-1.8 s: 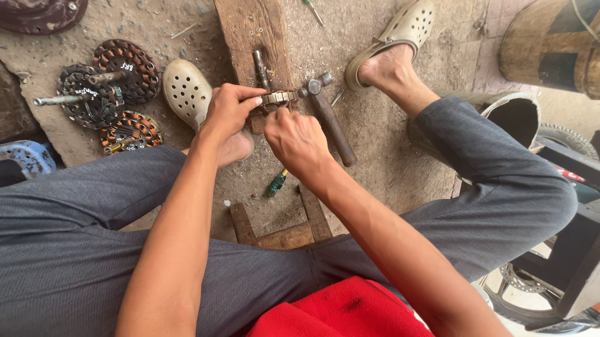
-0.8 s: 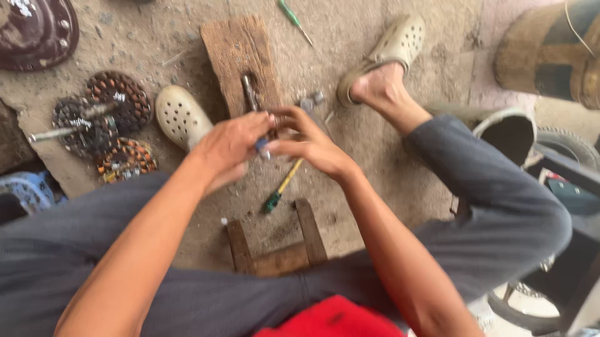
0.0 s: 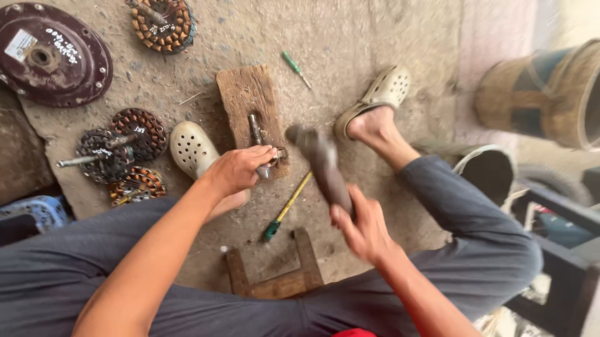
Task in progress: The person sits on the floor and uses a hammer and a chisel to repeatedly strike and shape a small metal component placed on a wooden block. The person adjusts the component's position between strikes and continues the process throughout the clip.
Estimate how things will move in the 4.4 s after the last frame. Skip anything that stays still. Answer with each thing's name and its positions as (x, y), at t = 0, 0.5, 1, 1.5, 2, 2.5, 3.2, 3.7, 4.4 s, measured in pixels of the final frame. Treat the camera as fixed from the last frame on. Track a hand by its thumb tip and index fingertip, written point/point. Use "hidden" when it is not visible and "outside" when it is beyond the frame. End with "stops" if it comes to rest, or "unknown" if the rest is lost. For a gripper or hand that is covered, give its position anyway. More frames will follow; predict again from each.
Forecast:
ball-peen hammer with wooden handle: (328, 176) (296, 213) (319, 206) (300, 217) (282, 213) (282, 220) (378, 209) (375, 226) (333, 212)
blue-handled chisel: (263, 168) (266, 161) (268, 153) (271, 173) hidden hidden (268, 164) (272, 141) (273, 154)
left hand: (256, 172)/(273, 154) (269, 164)/(277, 151) (265, 167)/(277, 152) (265, 169)/(267, 164) (275, 164)/(276, 152) (265, 173)/(280, 158) (262, 175)/(275, 143) (250, 159)/(263, 144) (277, 163)/(279, 146)
right hand: (335, 213)/(338, 194) (317, 242)/(331, 230) (322, 246)/(332, 231) (317, 241)/(329, 218) (315, 237)/(331, 218) (316, 246)/(328, 231) (384, 222)/(379, 230) (371, 238)/(361, 238) (342, 252)/(353, 235)

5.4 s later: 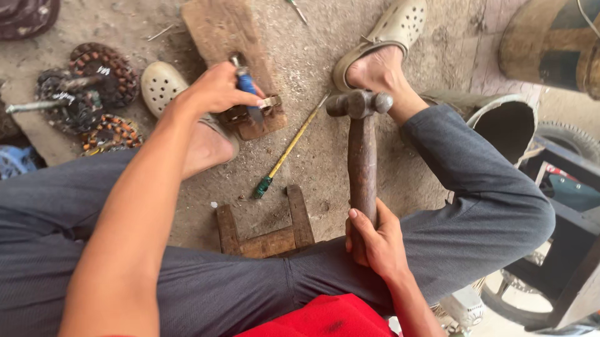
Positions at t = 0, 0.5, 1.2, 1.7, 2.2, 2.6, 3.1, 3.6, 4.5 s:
ball-peen hammer with wooden handle: (362, 164) (361, 146) (365, 147) (315, 163) (365, 178) (336, 129) (320, 126) stops
blue-handled chisel: (247, 90) (232, 108) (259, 124) (258, 111) (259, 111) (210, 85) (293, 167) (304, 141) (261, 126)
left hand: (260, 103)/(255, 97) (248, 109)/(248, 102) (262, 115)/(257, 102) (261, 115)/(254, 91) (265, 118)/(253, 98) (234, 83)/(232, 77) (282, 172)/(279, 165) (217, 119)/(217, 105) (240, 117)/(237, 107)
right hand: (354, 209)/(353, 214) (352, 191)/(349, 193) (351, 192)/(351, 198) (326, 209)/(337, 188) (348, 232)/(355, 227) (332, 159)/(340, 165) (307, 163)/(303, 146) (304, 149)/(305, 134) (271, 146)/(272, 144)

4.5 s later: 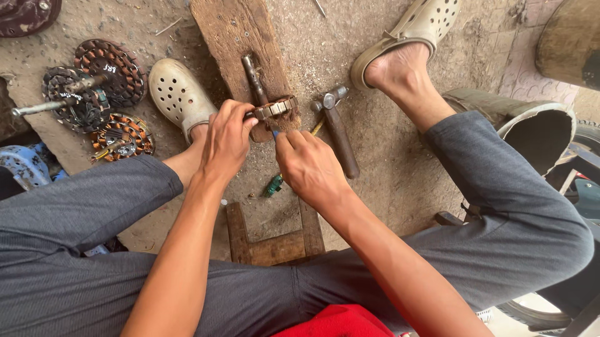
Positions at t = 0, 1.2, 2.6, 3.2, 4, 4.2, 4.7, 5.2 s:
ball-peen hammer with wooden handle: (338, 133) (336, 132) (346, 195) (330, 133) stops
blue-handled chisel: (276, 134) (276, 148) (277, 139) (252, 136) (399, 205) (395, 203) (343, 185) (292, 148)
left hand: (253, 120)/(250, 109) (283, 145)/(265, 109) (290, 139)/(262, 106) (260, 156)/(254, 153) (256, 129)/(248, 107) (256, 126)/(254, 110) (262, 122)/(264, 101) (261, 121)/(266, 100)
right hand: (286, 155)/(286, 154) (336, 154)/(356, 145) (357, 236)/(367, 217) (330, 158)/(327, 134) (417, 216)/(417, 209) (411, 212)/(410, 206) (368, 185)/(359, 179) (305, 160)/(302, 143)

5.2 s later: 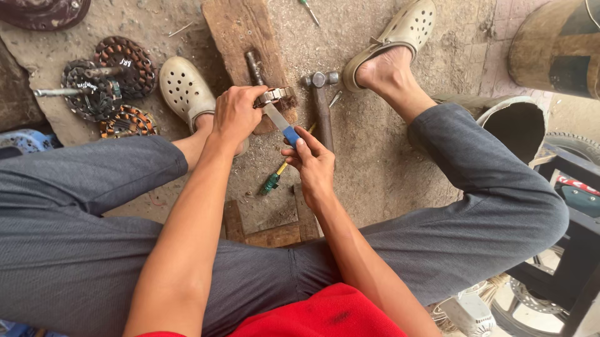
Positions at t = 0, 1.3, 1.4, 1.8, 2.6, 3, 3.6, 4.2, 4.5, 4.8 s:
blue-handled chisel: (288, 131) (269, 114) (278, 109) (279, 109) (284, 115) (275, 112) hidden hidden hidden hidden
small metal stator with shaft: (273, 95) (268, 98) (271, 99) (268, 97) (270, 96) (271, 96) (260, 99) (264, 99) (266, 109) (267, 80)
left hand: (260, 107)/(265, 87) (263, 106)/(271, 92) (267, 108)/(272, 91) (267, 109)/(271, 90) (266, 109)/(271, 87) (269, 106)/(272, 87) (268, 105)/(268, 101) (269, 102)/(266, 98) stops
right hand: (300, 141)/(297, 128) (284, 110)/(270, 112) (285, 109)/(277, 106) (292, 121)/(283, 109) (293, 127)/(287, 118) (284, 119)/(275, 109) (279, 99)/(270, 98) (268, 82)/(267, 82) (266, 91)/(256, 75) (269, 94)/(248, 70)

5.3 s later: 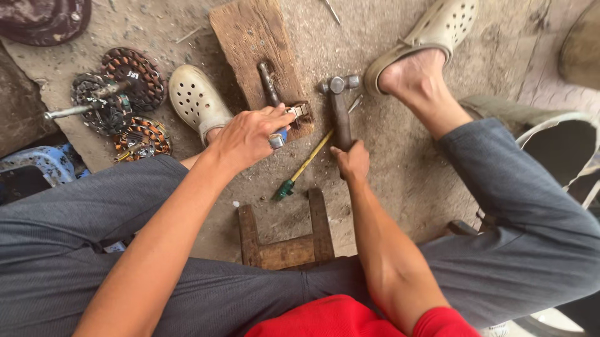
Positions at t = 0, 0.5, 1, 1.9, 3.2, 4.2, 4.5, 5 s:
ball-peen hammer with wooden handle: (341, 120) (379, 163) (348, 182) (380, 193) (336, 190) (418, 208) (399, 195) (412, 193)
blue-handled chisel: (278, 138) (293, 119) (298, 110) (302, 121) hidden hidden hidden (239, 86)
left hand: (277, 126)/(292, 111) (285, 123)/(284, 108) (284, 125)/(284, 112) (292, 135)/(293, 120) (279, 123)/(293, 112) (297, 150)/(285, 133) (285, 113)/(268, 97) (260, 102)/(241, 75)
right hand: (333, 147)/(353, 145) (374, 229)/(387, 205) (355, 256)/(376, 246) (354, 264)/(372, 259) (342, 249)/(361, 237) (408, 252)/(397, 249) (396, 239)/(390, 241) (409, 228)/(395, 228)

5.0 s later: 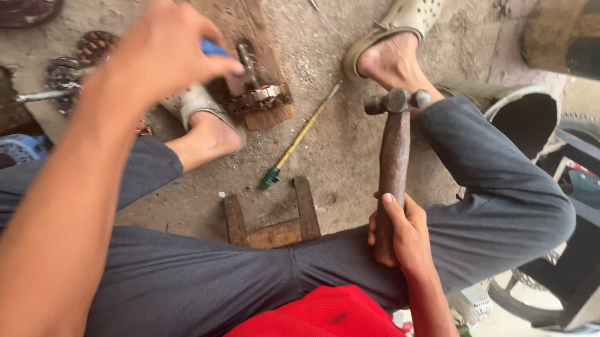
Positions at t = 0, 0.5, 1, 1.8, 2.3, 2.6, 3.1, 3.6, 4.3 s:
ball-peen hammer with wooden handle: (393, 168) (388, 166) (380, 169) (362, 156) (321, 163) (306, 173) (407, 162) (369, 152) (361, 146)
blue-handled chisel: (219, 56) (259, 95) (267, 95) (279, 95) (263, 88) (252, 84) (231, 75) (246, 86) (239, 85)
left hand: (240, 72)/(222, 47) (259, 102)/(242, 96) (265, 96)/(262, 97) (279, 100)/(271, 95) (278, 101)/(275, 81) (278, 111)/(272, 83) (258, 77)/(248, 77) (257, 94)/(254, 93) (256, 88)/(257, 92)
right hand: (388, 195)/(376, 199) (382, 198)/(372, 201) (372, 203)/(371, 210) (347, 214)/(358, 192) (331, 213)/(348, 210) (313, 211)/(335, 204) (392, 196)/(384, 201) (359, 166)/(360, 176) (353, 162)/(355, 171)

